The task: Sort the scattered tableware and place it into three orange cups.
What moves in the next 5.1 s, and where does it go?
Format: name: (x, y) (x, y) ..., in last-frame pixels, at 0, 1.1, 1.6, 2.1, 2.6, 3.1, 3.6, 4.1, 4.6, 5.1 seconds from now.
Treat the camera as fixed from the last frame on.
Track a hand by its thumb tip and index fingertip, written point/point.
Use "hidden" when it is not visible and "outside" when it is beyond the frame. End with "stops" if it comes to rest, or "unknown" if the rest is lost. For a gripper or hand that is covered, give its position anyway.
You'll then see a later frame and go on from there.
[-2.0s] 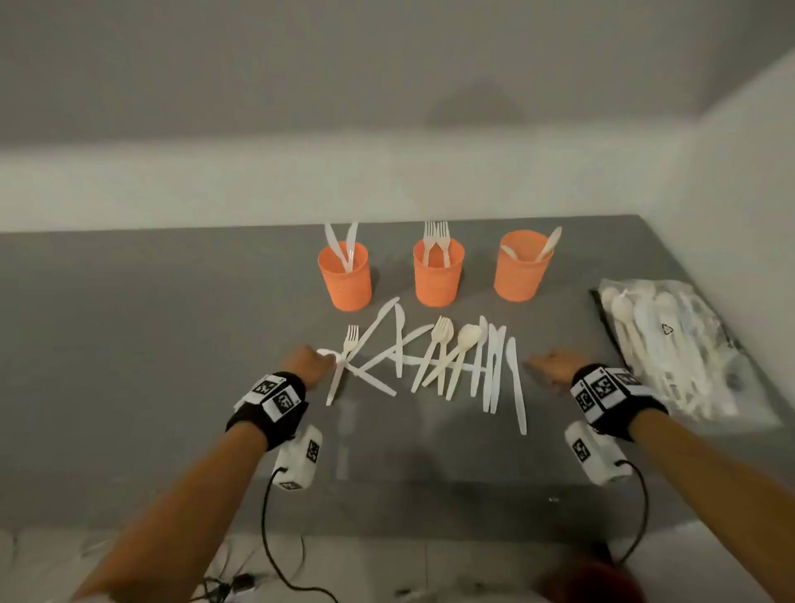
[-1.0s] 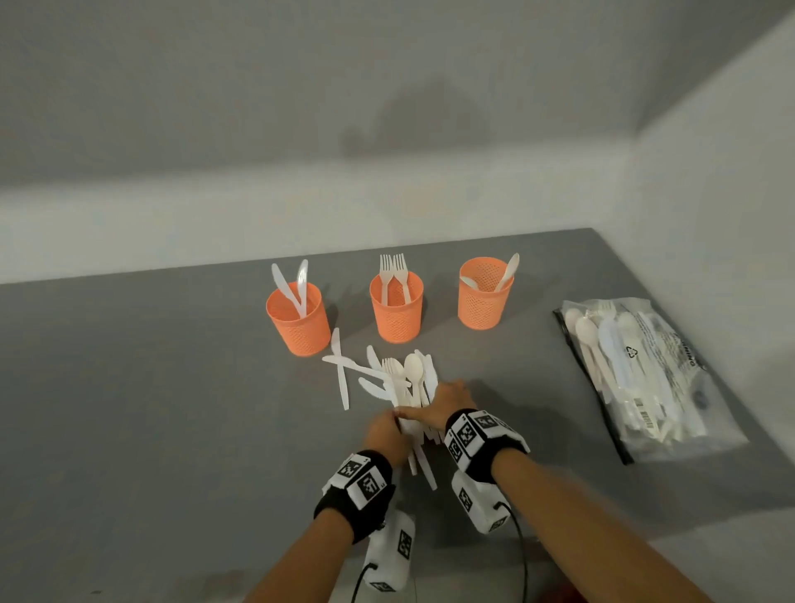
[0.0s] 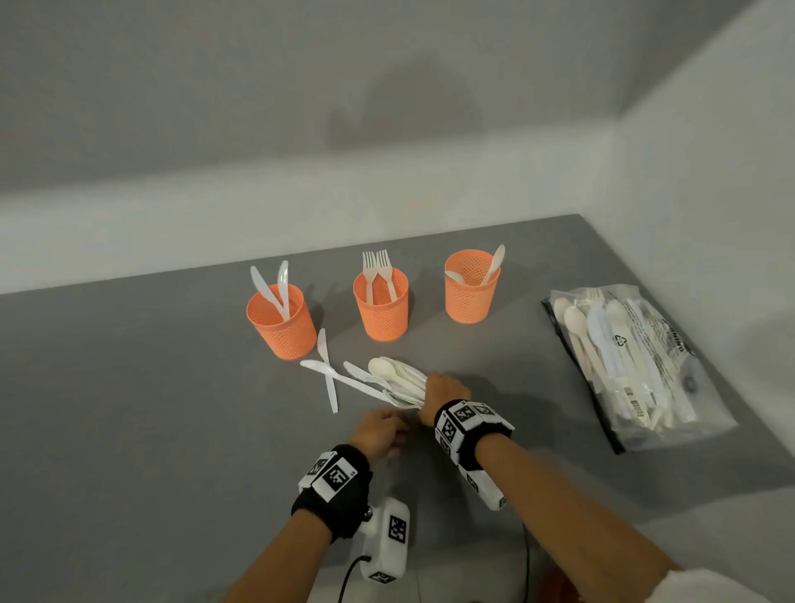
bunch of white plastic cutlery: (404, 384) (453, 367) (463, 316) (435, 319) (425, 374) (408, 371) (419, 363) (417, 368) (462, 376) (494, 380)
bunch of white plastic knives: (329, 372) (329, 372) (329, 372) (329, 372) (326, 369) (350, 382) (344, 379) (381, 379) (403, 381) (415, 371)
left hand: (403, 425)/(414, 421) (429, 307)/(441, 304) (414, 383)/(449, 405) (403, 354)/(438, 378) (349, 364)/(330, 391) (350, 407)/(347, 410) (349, 395)/(333, 397) (403, 390)/(399, 409) (431, 391)/(413, 408) (420, 383)/(416, 392)
right hand: (420, 411)/(431, 389) (422, 385)/(442, 391) (427, 316)/(444, 332) (405, 326)/(413, 329) (414, 398)/(439, 387) (404, 394)/(420, 381) (416, 384)/(429, 380) (412, 393)/(427, 386) (455, 406)/(472, 404) (469, 400)/(474, 402)

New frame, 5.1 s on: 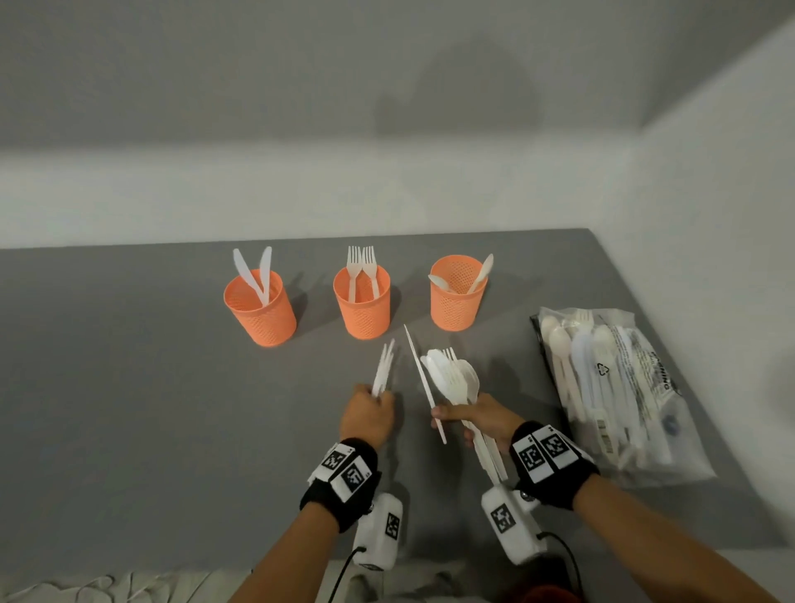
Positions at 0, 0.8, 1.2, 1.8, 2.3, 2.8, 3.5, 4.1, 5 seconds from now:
bunch of white plastic cutlery: (460, 395) (376, 318) (369, 295) (335, 268) (337, 289) (329, 296) (333, 306) (346, 302) (346, 296)
bunch of white plastic knives: (383, 375) hidden hidden hidden hidden hidden hidden (257, 284) (266, 273)
left hand: (386, 388)/(382, 397) (361, 316)/(357, 299) (340, 300)/(352, 292) (324, 309)/(346, 301) (305, 276)/(314, 277) (320, 279)/(320, 291) (314, 280)/(323, 294) (267, 247)/(275, 264) (276, 242)/(282, 252)
right hand: (431, 412)/(436, 415) (346, 298)/(342, 313) (350, 284)/(352, 288) (299, 287)/(308, 280) (309, 301)/(310, 299) (299, 308)/(302, 290) (306, 304)/(310, 285) (317, 305)/(312, 307) (313, 298)/(309, 301)

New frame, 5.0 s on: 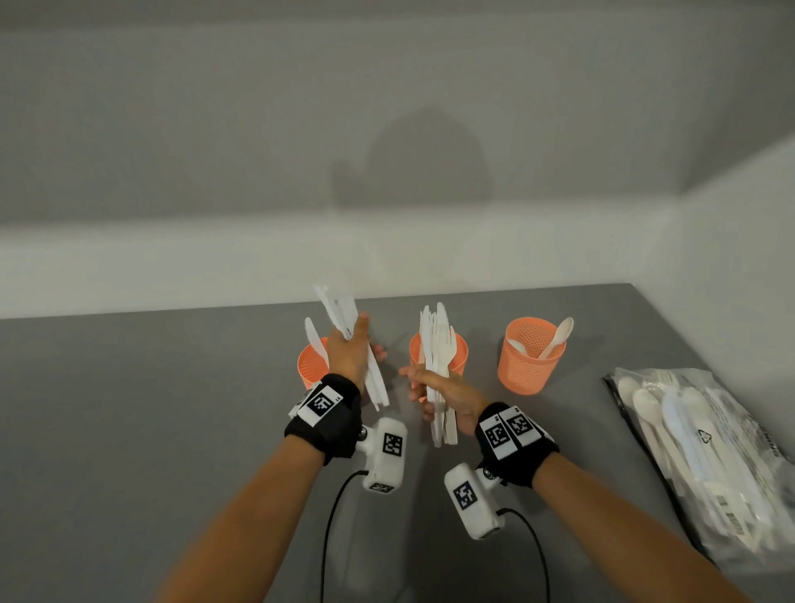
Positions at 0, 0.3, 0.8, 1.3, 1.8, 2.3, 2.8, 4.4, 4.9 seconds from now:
bunch of white plastic cutlery: (440, 367) (434, 365) (436, 368) (427, 377) (422, 371) (434, 368) (436, 366) (553, 306) (531, 326)
bunch of white plastic knives: (355, 346) (377, 355) (377, 353) (379, 333) (363, 347) (318, 313) (341, 348) stops
bunch of white plastic forks: hidden hidden hidden hidden hidden hidden hidden (421, 288) (441, 327)
left hand: (363, 313)/(365, 322) (412, 339)/(411, 351) (384, 332)/(398, 350) (406, 319)/(396, 330) (375, 315)/(375, 335) (341, 308)/(328, 314) (399, 315)/(381, 306) (424, 260)/(429, 287) (454, 314)/(443, 317)
right hand: (405, 370)/(399, 373) (403, 365)/(406, 370) (407, 363)/(400, 378) (398, 379)/(405, 387) (399, 355)/(395, 370) (413, 349)/(419, 373) (434, 344)/(419, 366) (553, 298)/(543, 302) (535, 324)/(529, 298)

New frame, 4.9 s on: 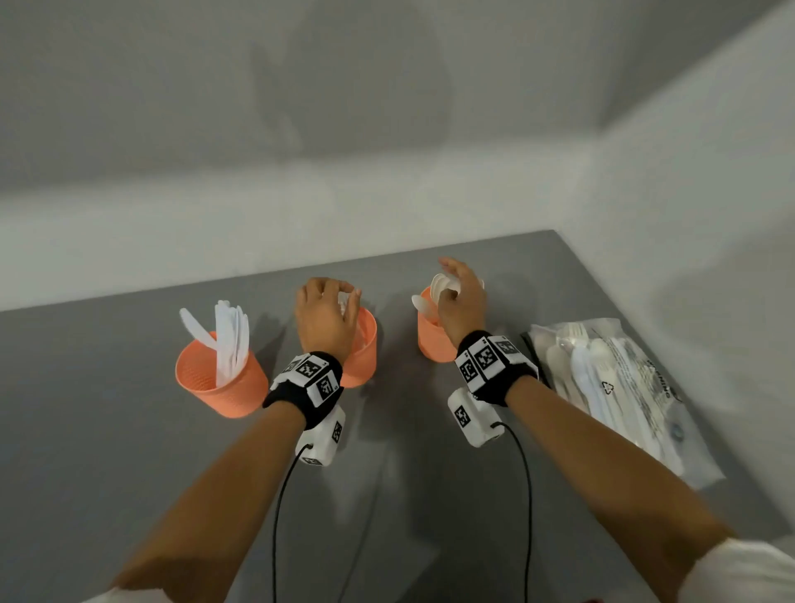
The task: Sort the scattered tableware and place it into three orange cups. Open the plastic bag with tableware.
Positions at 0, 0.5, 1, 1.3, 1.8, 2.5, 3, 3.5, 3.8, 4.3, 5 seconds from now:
bunch of white plastic forks: (344, 305) (323, 340) stops
clear plastic zip bag of cutlery: (617, 395) (617, 395) hidden hidden hidden hidden hidden hidden (509, 429) (515, 430) (510, 417)
left hand: (357, 289)/(348, 292) (330, 295)/(326, 273) unknown
right hand: (443, 293)/(438, 263) (468, 308)/(450, 295) unknown

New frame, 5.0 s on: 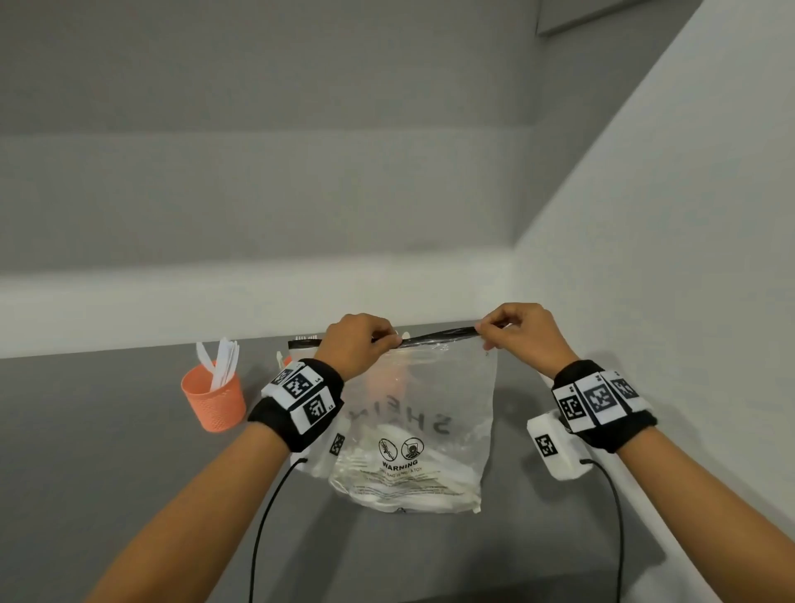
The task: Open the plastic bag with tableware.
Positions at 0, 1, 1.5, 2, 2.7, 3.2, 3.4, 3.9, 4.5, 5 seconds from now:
clear plastic zip bag of cutlery: (410, 425) (414, 428) (406, 448) (386, 438) (371, 439) (389, 443) (399, 446) (395, 437) (401, 422) (407, 436)
left hand: (398, 336)/(393, 345) (360, 366)/(357, 361) (337, 394)/(351, 386) (359, 407)/(362, 421) (355, 397)/(369, 405) (352, 408)/(364, 421) (364, 407)/(377, 417) (373, 414)/(371, 433) (378, 395)/(368, 387) (376, 432)/(381, 409)
right hand: (474, 326)/(479, 329) (489, 333)/(485, 342) (438, 421)/(441, 433) (461, 374)/(455, 384) (436, 441)/(425, 447) (461, 403)/(442, 415) (430, 467)/(439, 473) (468, 421)/(471, 422) (439, 421)/(459, 409) (456, 455)/(449, 422)

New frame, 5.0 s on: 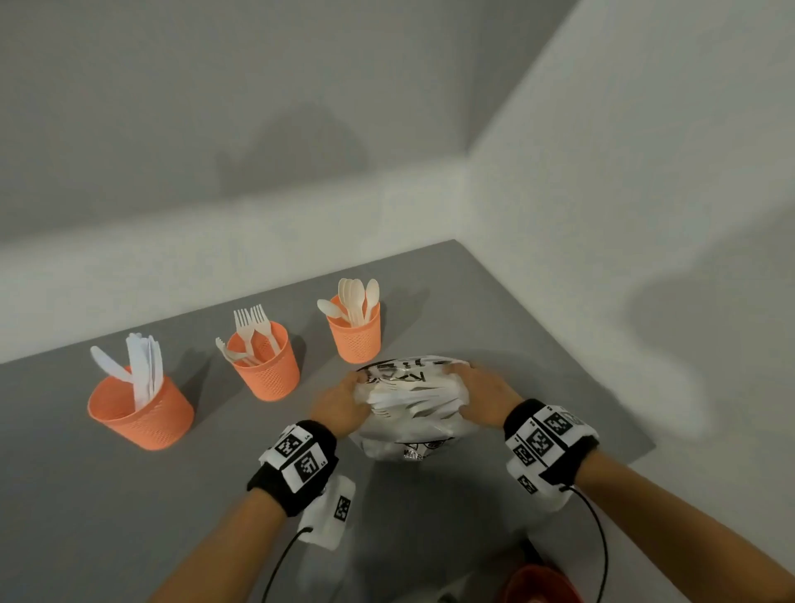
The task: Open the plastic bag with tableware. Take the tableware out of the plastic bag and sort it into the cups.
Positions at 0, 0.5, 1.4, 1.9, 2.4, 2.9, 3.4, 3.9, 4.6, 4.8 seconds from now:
clear plastic zip bag of cutlery: (412, 408) (424, 392) (421, 374) (428, 367) (431, 367) (400, 384) stops
handful of white plastic cutlery: hidden hidden (414, 362) (420, 357) (425, 347) (383, 309) (239, 356) (187, 376) (229, 360) (211, 376)
left hand: (368, 405)/(365, 376) (369, 388)/(384, 348) (364, 365)/(374, 334) (370, 357)/(375, 330) (376, 354)/(378, 329) (332, 340)/(346, 339) (243, 389)/(270, 375) (198, 449)/(211, 413) (194, 382)/(202, 405) (164, 349)/(169, 350)
right hand: (461, 408)/(444, 373) (470, 376)/(464, 367) (420, 386)/(413, 347) (426, 377)/(414, 341) (433, 367)/(420, 346) (360, 309)/(364, 311) (209, 369)/(220, 351) (166, 381)/(158, 378) (197, 357)/(193, 370) (184, 370)/(164, 393)

